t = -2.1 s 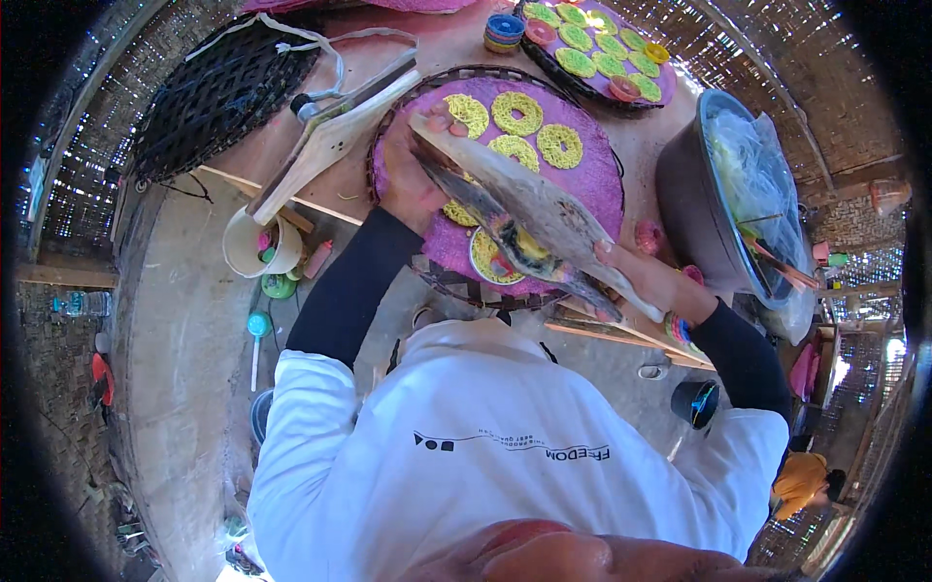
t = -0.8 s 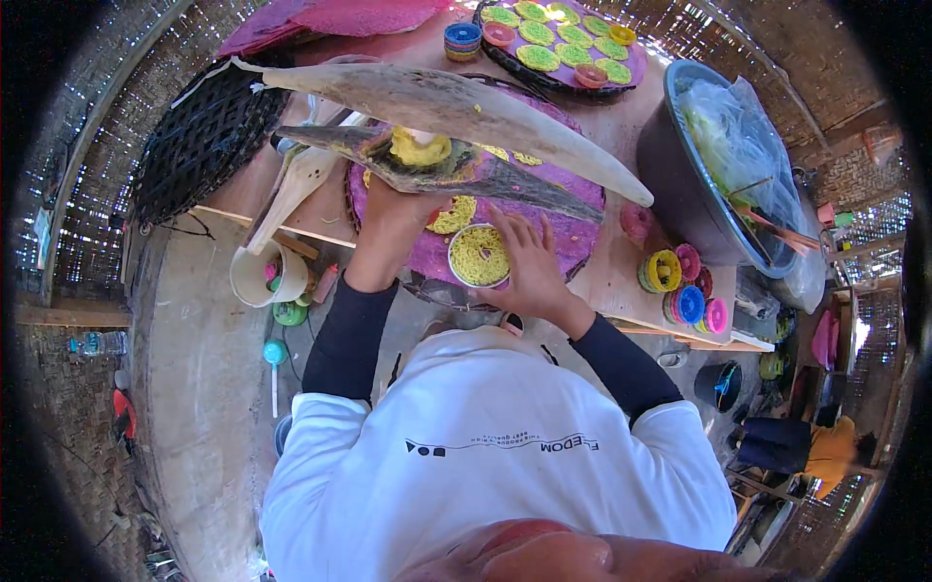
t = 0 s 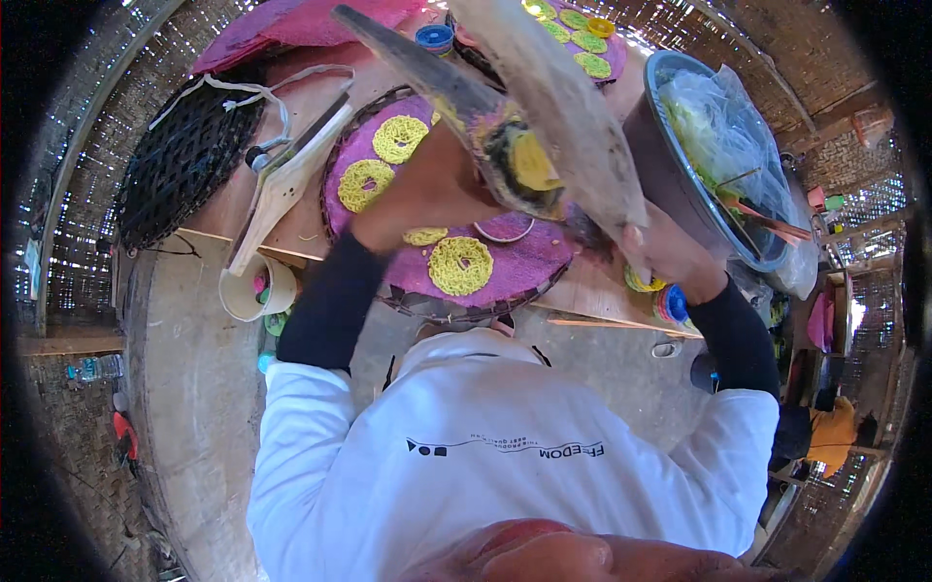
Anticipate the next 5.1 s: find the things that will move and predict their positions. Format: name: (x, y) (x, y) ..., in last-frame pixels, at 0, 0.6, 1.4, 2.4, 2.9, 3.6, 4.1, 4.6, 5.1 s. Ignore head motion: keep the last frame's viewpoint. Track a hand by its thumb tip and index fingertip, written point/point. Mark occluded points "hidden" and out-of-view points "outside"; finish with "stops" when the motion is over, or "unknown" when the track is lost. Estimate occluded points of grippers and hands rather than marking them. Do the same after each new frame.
wooden press plunger with white piston: (561, 102) (510, 153) (509, 154) (500, 93) (452, 101) (456, 106) (430, 122) (608, 162) (720, 150)
wooden press barrel with handles: (513, 163) (495, 186) (503, 188) (473, 134) (428, 139) (424, 137) (394, 175) (541, 144) (472, 201)
white ring mold: (502, 220) (502, 220) (502, 220) (502, 220) (502, 213) (515, 192) (548, 178) stops
left hand: (520, 216)/(520, 132) (374, 66)/(400, 72) (383, 85)/(402, 88) (523, 169)/(506, 113) (480, 147)/(464, 116) (478, 157)/(469, 134) (435, 142)/(440, 114) (542, 179)/(561, 141) (487, 240)/(506, 186)
right hand: (629, 220)/(577, 186) (566, 188)/(549, 212) (554, 191)/(578, 204) (570, 154)/(533, 161) (515, 225)/(514, 168) (521, 226)/(544, 155) (600, 146)/(615, 116) (651, 2)/(643, 2) (829, 159)/(826, 148)

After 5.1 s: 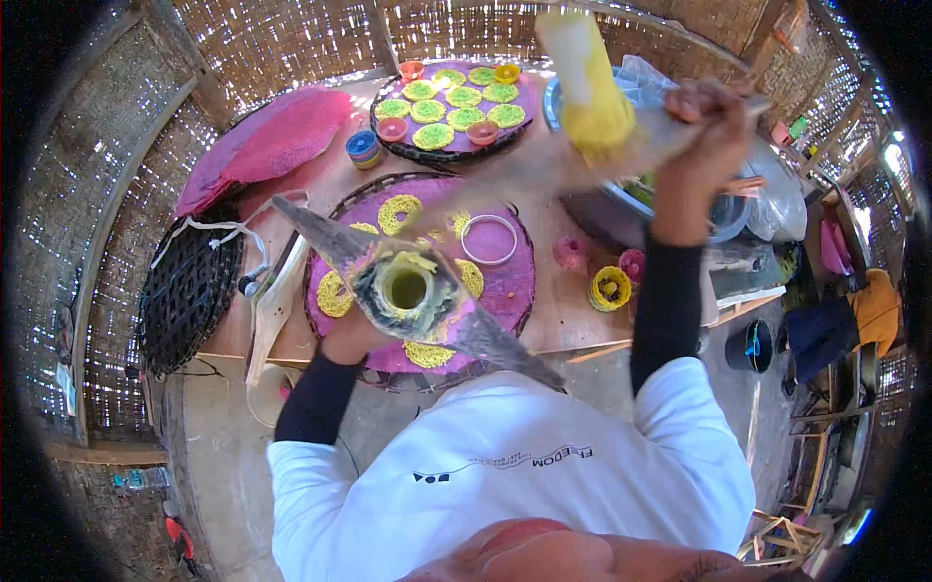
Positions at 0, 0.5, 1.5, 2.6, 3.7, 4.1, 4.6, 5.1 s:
wooden press plunger with white piston: (600, 153) (310, 188) (332, 168) (416, 145) (424, 68) (423, 68) (422, 69) (429, 60)
wooden press barrel with handles: (405, 288) (205, 323) (262, 263) (372, 200) (461, 104) (401, 104) (458, 96) (463, 82)
wooden dough spatula stick: (668, 206) (668, 206) (637, 182) (639, 185) (612, 75) (554, 173) (633, 123) (598, 115)
left hand: (426, 316)/(430, 266) (223, 287)/(195, 238) (279, 207)/(242, 197) (379, 164)/(351, 149) (411, 84)/(445, 49) (316, 106)/(379, 55) (377, 82)/(433, 50) (418, 54)/(436, 43)
right hand: (712, 93)/(702, 85) (481, 216)/(482, 207) (651, 198)/(654, 198) (661, 199)/(648, 194) (626, 176)/(622, 114) (599, 252)/(589, 195) (657, 201)/(656, 150) (620, 192)/(617, 138)

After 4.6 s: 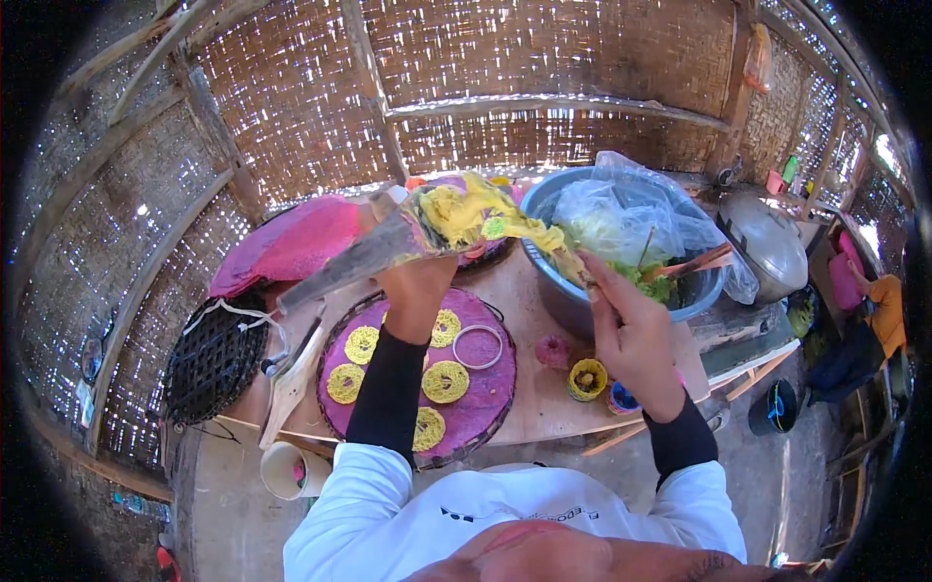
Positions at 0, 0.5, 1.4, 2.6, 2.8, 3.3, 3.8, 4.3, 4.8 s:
wooden press plunger with white piston: (400, 204) (405, 196) (413, 183) (417, 231) (446, 270) (563, 308) (525, 318) (547, 348) (633, 343)
wooden press barrel with handles: (430, 226) (428, 216) (430, 225) (350, 231) (316, 242) (364, 258) (464, 366) (484, 369) (575, 355)
wooden dough spatula stick: (546, 240) (515, 240) (540, 229) (617, 252) (621, 271) (662, 294) stops
left hand: (366, 217)/(409, 186) (389, 198)/(409, 182) (365, 211)/(416, 183) (366, 233)/(362, 201) (355, 248)/(340, 219) (389, 265)/(391, 246) (490, 384)/(471, 351) (478, 388)/(463, 349) (460, 453)/(471, 461)
right hand: (598, 299)/(589, 254) (566, 296)/(552, 250) (604, 287)/(594, 248) (644, 271)/(641, 262) (627, 273)/(623, 266) (587, 284)/(528, 287) (516, 374)/(530, 266) (561, 438)/(516, 414) (616, 430)/(582, 385)

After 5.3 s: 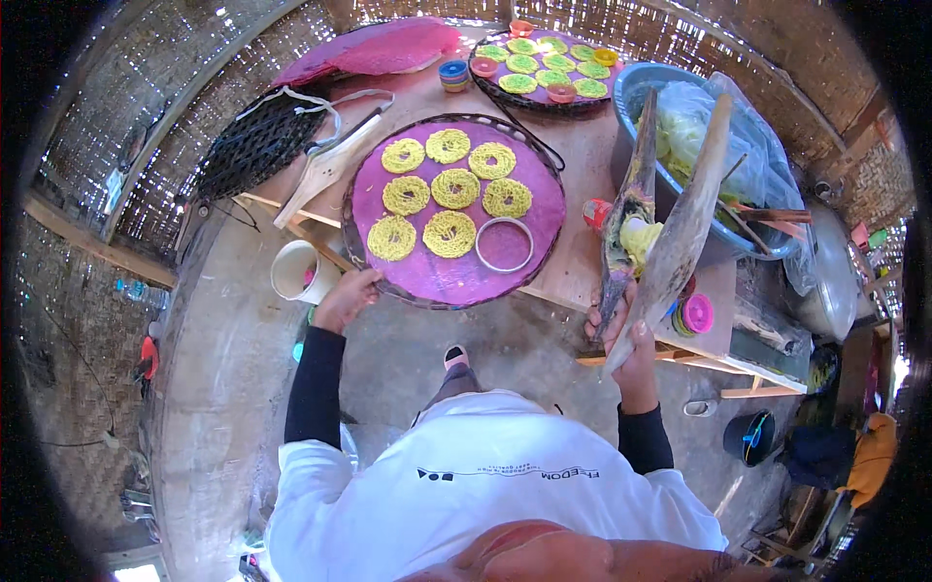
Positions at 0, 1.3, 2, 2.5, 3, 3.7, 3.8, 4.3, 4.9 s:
wooden press plunger with white piston: (681, 240) (478, 204) (499, 205) (473, 217) (487, 170) (326, 191) (325, 192) (280, 213) (250, 250)
wooden press barrel with handles: (626, 237) (459, 237) (485, 235) (465, 248) (466, 207) (317, 231) (316, 232) (285, 252) (267, 281)
white ring mold: (504, 244) (504, 244) (504, 244) (504, 244) (504, 244) (483, 256) (482, 256) (407, 275) (389, 262)
left hand: (378, 271)/(380, 276) (367, 148)/(386, 137) (393, 154)/(407, 154) (376, 170)/(386, 176) (474, 222)/(480, 168) (353, 236)/(345, 217) (349, 238)/(343, 219) (319, 247)/(313, 234) (291, 268)/(285, 258)
right hand: (640, 326)/(620, 276) (537, 237)/(526, 268) (539, 236)/(567, 265) (508, 241)/(543, 275) (536, 217)/(542, 240) (493, 284)/(472, 215) (495, 283)/(470, 214) (432, 299)/(387, 238) (423, 282)/(396, 251)

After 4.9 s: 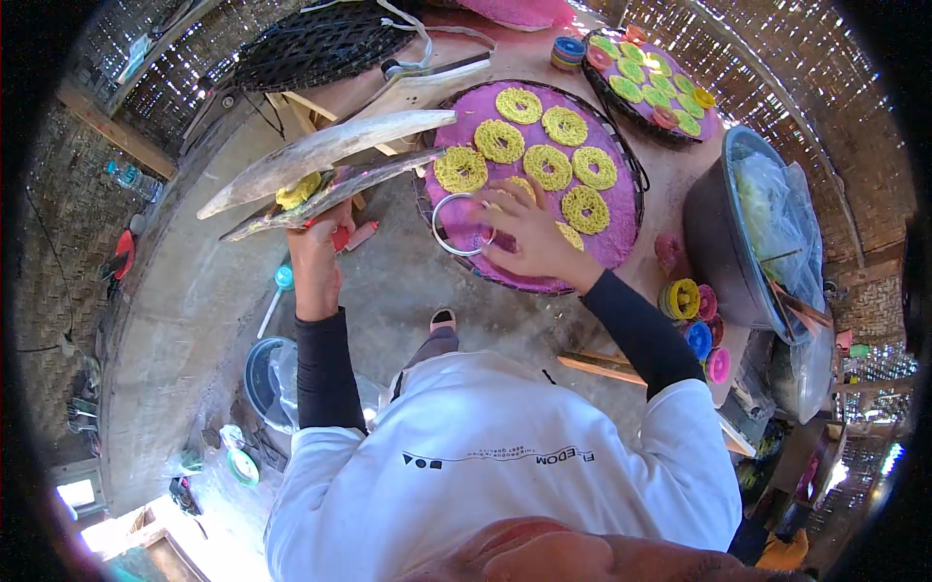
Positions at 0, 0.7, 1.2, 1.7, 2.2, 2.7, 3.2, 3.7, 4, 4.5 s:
wooden press plunger with white piston: (299, 160) (426, 170) (619, 228) (763, 180) (671, 91) (674, 90) (611, 46) (539, 10) (569, 15) (556, 15)
wooden press barrel with handles: (309, 204) (409, 226) (544, 219) (546, 204) (521, 124) (661, 139) (655, 116) (518, 52) (563, 70) (588, 87)
wooden dough spatula stick: (775, 308) (775, 308) (775, 308) (775, 308) (767, 260) (823, 237) (765, 160) (671, 162) (711, 151) (746, 169)
left hand: (346, 197)/(338, 182) (460, 219)/(442, 178) (538, 230)/(552, 194) (569, 240)/(587, 192) (589, 86)/(564, 49) (681, 124)/(660, 86) (668, 119)/(669, 86) (483, 36)/(516, 17) (541, 54)/(541, 26) (591, 73)/(554, 28)
right hand: (489, 257)/(473, 214) (589, 178)/(580, 155) (613, 120)/(619, 94) (834, 198)/(834, 196) (754, 254)/(760, 251) (804, 296)/(808, 267) (684, 241)/(709, 202) (660, 271)/(673, 228) (681, 239)/(691, 192) (760, 264)/(759, 218)

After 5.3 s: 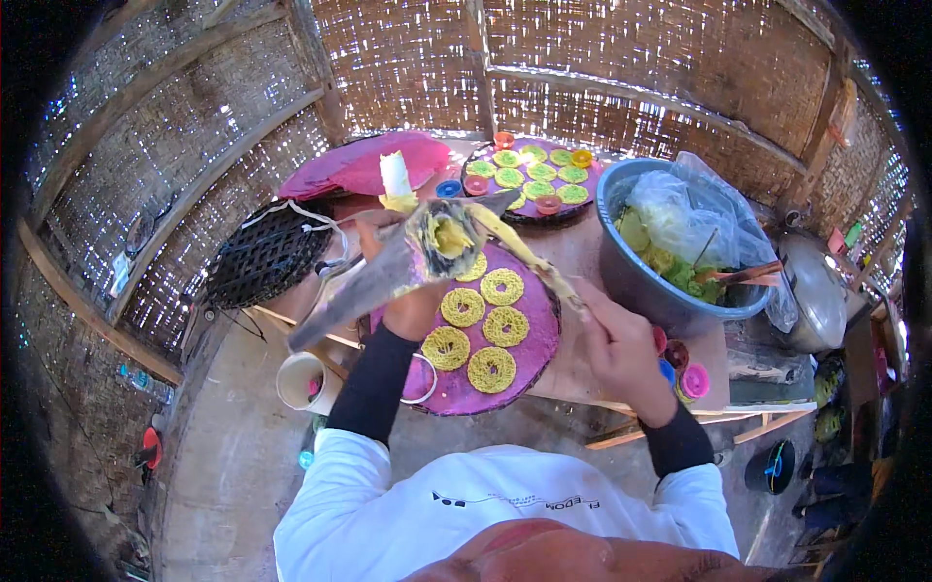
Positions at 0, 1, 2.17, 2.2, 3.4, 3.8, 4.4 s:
wooden press plunger with white piston: (400, 208) (455, 274) (456, 343) (456, 343) (445, 359) (521, 323) (430, 369)
wooden press barrel with handles: (441, 240) (477, 401) (311, 278) (318, 273) (324, 271) (344, 317) (414, 400)
wooden dough spatula stick: (532, 262) (524, 216) (539, 302) (539, 305) (696, 287) stops
left hand: (463, 237)/(409, 219) (467, 366)/(481, 355) (358, 307)/(344, 278) (357, 298)/(347, 272) (333, 304)/(337, 286) (374, 325)/(362, 300) (439, 413)/(424, 375)
right hand: (584, 324)/(571, 287) (579, 193)/(583, 199) (625, 272)/(589, 264) (626, 273)/(588, 266) (553, 285)/(497, 315) (546, 301)/(496, 307) (440, 414)/(435, 324)

